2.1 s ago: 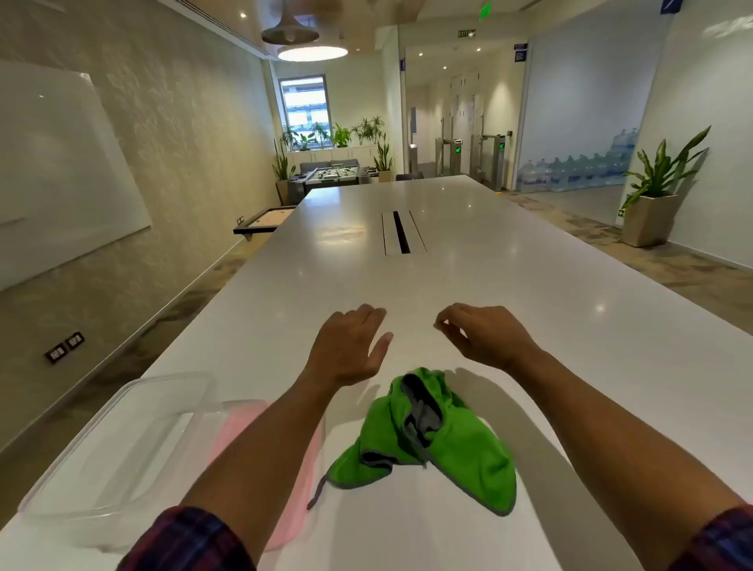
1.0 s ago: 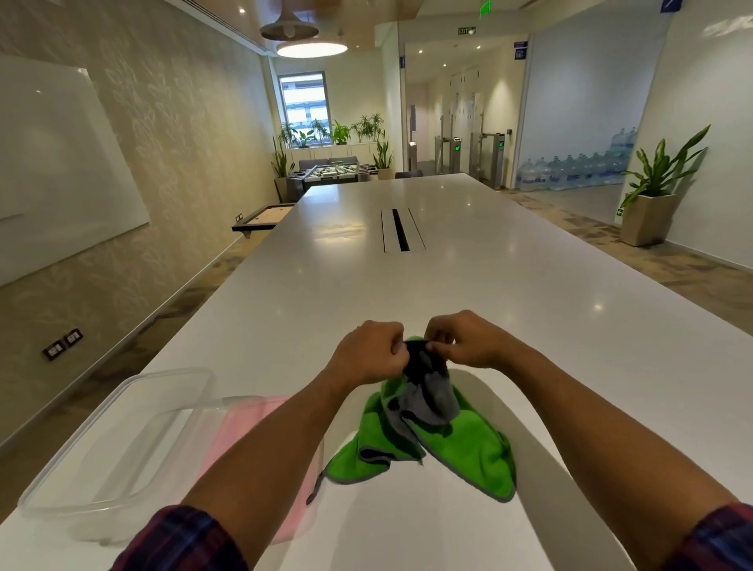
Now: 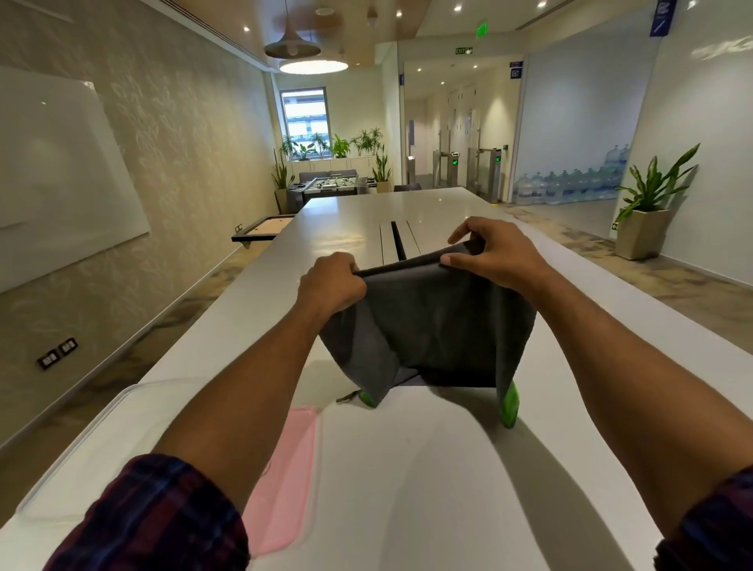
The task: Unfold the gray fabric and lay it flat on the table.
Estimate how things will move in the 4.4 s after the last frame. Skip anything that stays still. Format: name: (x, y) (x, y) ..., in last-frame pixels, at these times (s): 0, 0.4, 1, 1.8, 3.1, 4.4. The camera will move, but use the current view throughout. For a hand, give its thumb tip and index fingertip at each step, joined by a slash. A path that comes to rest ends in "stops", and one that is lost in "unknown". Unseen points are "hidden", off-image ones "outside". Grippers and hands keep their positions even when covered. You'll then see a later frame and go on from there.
gray and green cloth: (429, 324) (444, 319) (377, 326) (386, 339) (419, 303) (437, 427)
left hand: (358, 284)/(356, 275) (354, 247)/(346, 254) (337, 238)/(334, 250) (392, 240)/(388, 246) (332, 230)/(347, 240) (333, 353)/(340, 341)
right hand: (440, 254)/(450, 240) (474, 247)/(487, 245) (517, 229)/(522, 235) (398, 285)/(399, 277) (519, 246)/(514, 251) (503, 332)/(500, 330)

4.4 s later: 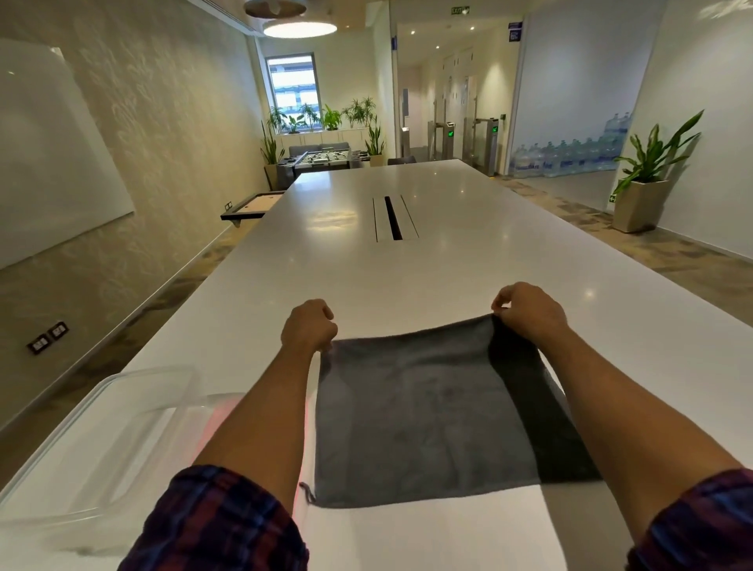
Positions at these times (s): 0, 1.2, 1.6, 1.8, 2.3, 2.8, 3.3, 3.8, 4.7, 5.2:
left hand: (324, 337)/(332, 324) (399, 380)/(365, 344) (408, 369)/(389, 343) (409, 373)/(378, 348) (392, 378)/(363, 349) (424, 446)/(394, 358) (412, 369)/(389, 338) (394, 383)/(360, 358) (391, 483)/(385, 370) (321, 444)/(349, 363)
right hand: (501, 311)/(498, 309) (494, 354)/(510, 331) (421, 357)/(424, 333) (415, 371)/(421, 343) (452, 363)/(462, 335) (433, 437)/(416, 363) (423, 367)/(427, 339) (458, 370)/(482, 347) (488, 466)/(454, 367) (580, 451)/(534, 354)

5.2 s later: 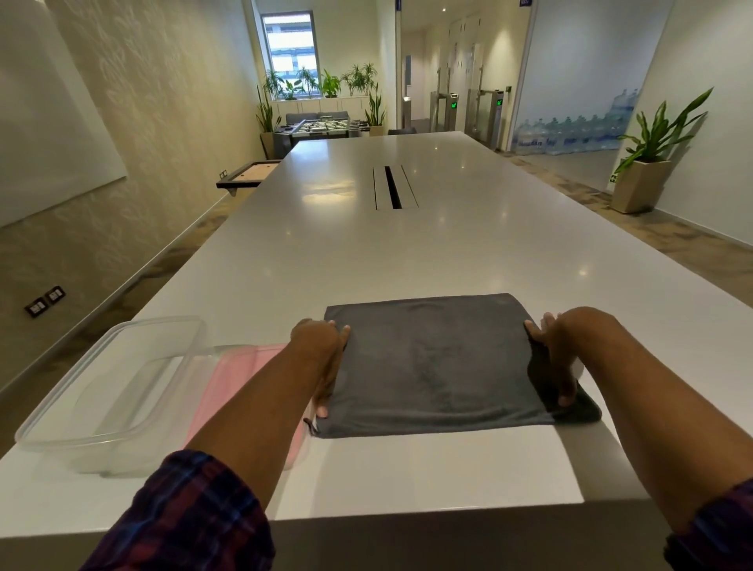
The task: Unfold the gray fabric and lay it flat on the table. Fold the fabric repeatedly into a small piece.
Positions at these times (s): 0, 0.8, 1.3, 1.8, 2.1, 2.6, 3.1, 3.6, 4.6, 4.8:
gray and green cloth: (438, 363) (430, 361) (438, 346) stops
left hand: (322, 390)/(349, 319) (426, 404)/(414, 334) (413, 424)/(412, 334) (399, 348)/(366, 319) (403, 333)/(388, 306) (389, 325)/(360, 305) (389, 326)/(359, 304) (389, 325)/(360, 304) (421, 402)/(408, 392) (432, 419)/(410, 399)
right hand: (561, 399)/(525, 315) (423, 394)/(411, 328) (437, 421)/(406, 331) (479, 326)/(502, 309) (444, 326)/(448, 301) (433, 309)/(448, 293) (397, 340)/(409, 313) (510, 326)/(538, 312) (439, 424)/(440, 410) (441, 404)/(442, 394)

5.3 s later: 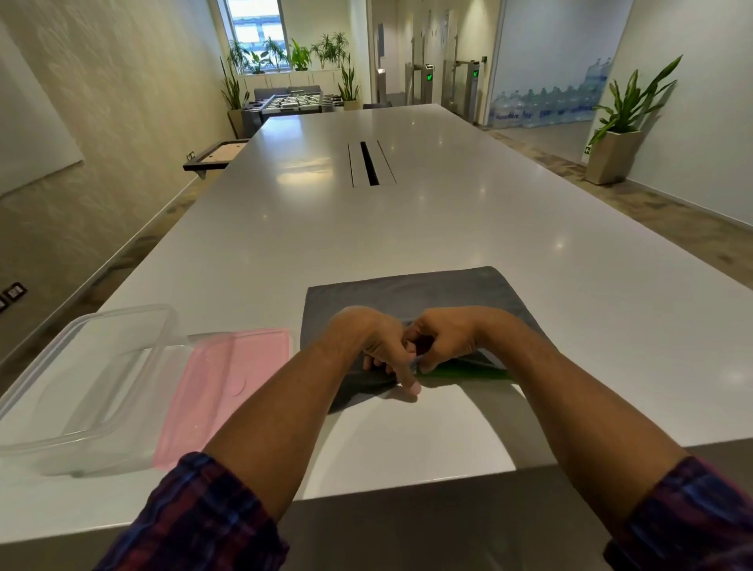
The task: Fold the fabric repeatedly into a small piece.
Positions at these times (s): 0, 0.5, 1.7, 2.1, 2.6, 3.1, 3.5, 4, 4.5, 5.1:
gray and green cloth: (414, 316) (417, 316) (422, 306) (416, 297) (415, 291) (410, 288) stops
left hand: (417, 393)/(409, 370) (396, 357)/(398, 358) (333, 294)/(336, 296) (318, 290)/(323, 283) (306, 289)/(310, 293) (305, 283)/(303, 288) (308, 292)/(305, 285) (301, 296)/(297, 289) (339, 280)/(342, 266) (364, 305)/(321, 286)
right hand: (417, 370)/(406, 361) (421, 358)/(411, 354) (493, 290)/(498, 287) (493, 272)/(489, 264) (492, 277)/(489, 272) (492, 258)/(499, 269) (492, 264)/(499, 270) (495, 264)/(499, 270) (440, 266)/(446, 249) (421, 290)/(429, 268)

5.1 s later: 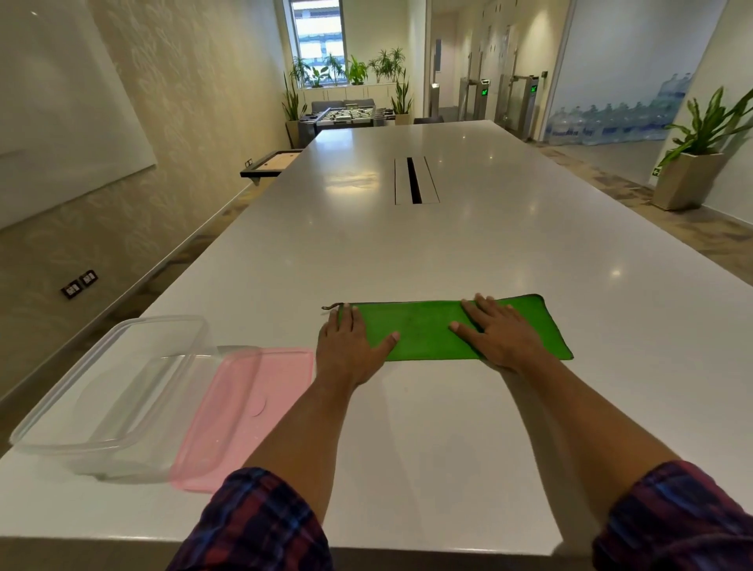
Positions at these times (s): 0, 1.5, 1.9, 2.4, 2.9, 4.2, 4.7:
gray and green cloth: (438, 330) (438, 330) (438, 330) (438, 330) (438, 330) (435, 330) (418, 326)
left hand: (393, 333)/(351, 308) (399, 328)/(377, 302) (407, 330)/(351, 299) (406, 330)/(351, 299) (409, 332)/(349, 301) (393, 330)/(372, 313) (388, 305)/(381, 311)
right hand: (455, 323)/(466, 299) (407, 333)/(402, 310) (472, 319)/(476, 293) (486, 314)/(493, 292) (490, 314)/(494, 294) (509, 290)/(528, 286) (421, 279)/(431, 262)

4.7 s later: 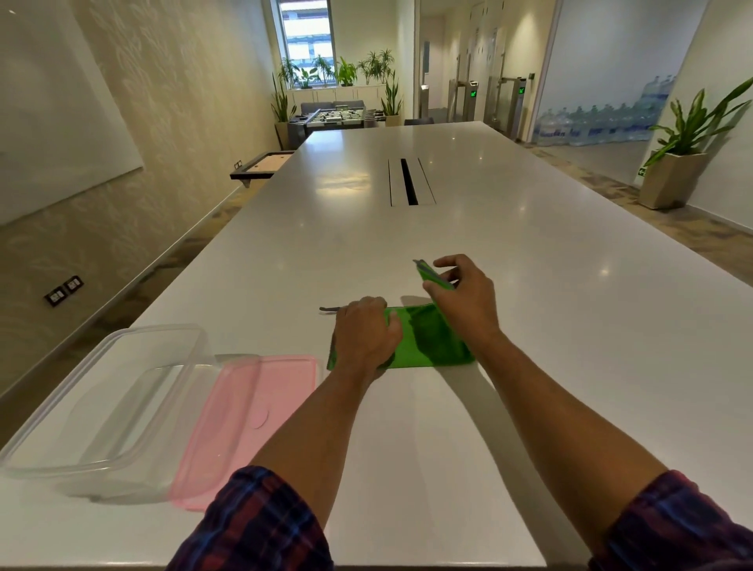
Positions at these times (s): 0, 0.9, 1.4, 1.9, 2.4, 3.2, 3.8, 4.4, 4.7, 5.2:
gray and green cloth: (426, 332) (396, 318) (394, 316) (387, 318) (381, 320) (383, 322) (383, 333) stops
left hand: (392, 310)/(384, 315) (351, 310)/(360, 314) (343, 312)/(347, 314) (341, 307)/(343, 311) (333, 310)/(332, 312) (332, 310)/(339, 311) (357, 324)/(340, 304) (359, 324)/(338, 303) (381, 316)/(373, 292) (369, 320)/(355, 300)
right hand: (426, 283)/(435, 266) (358, 355)/(366, 330) (361, 334)/(362, 329) (346, 347)/(347, 345) (339, 358)/(343, 358) (338, 372)/(326, 368) (367, 331)/(377, 298) (413, 317)/(417, 295) (390, 314)/(391, 286) (404, 322)/(408, 298)

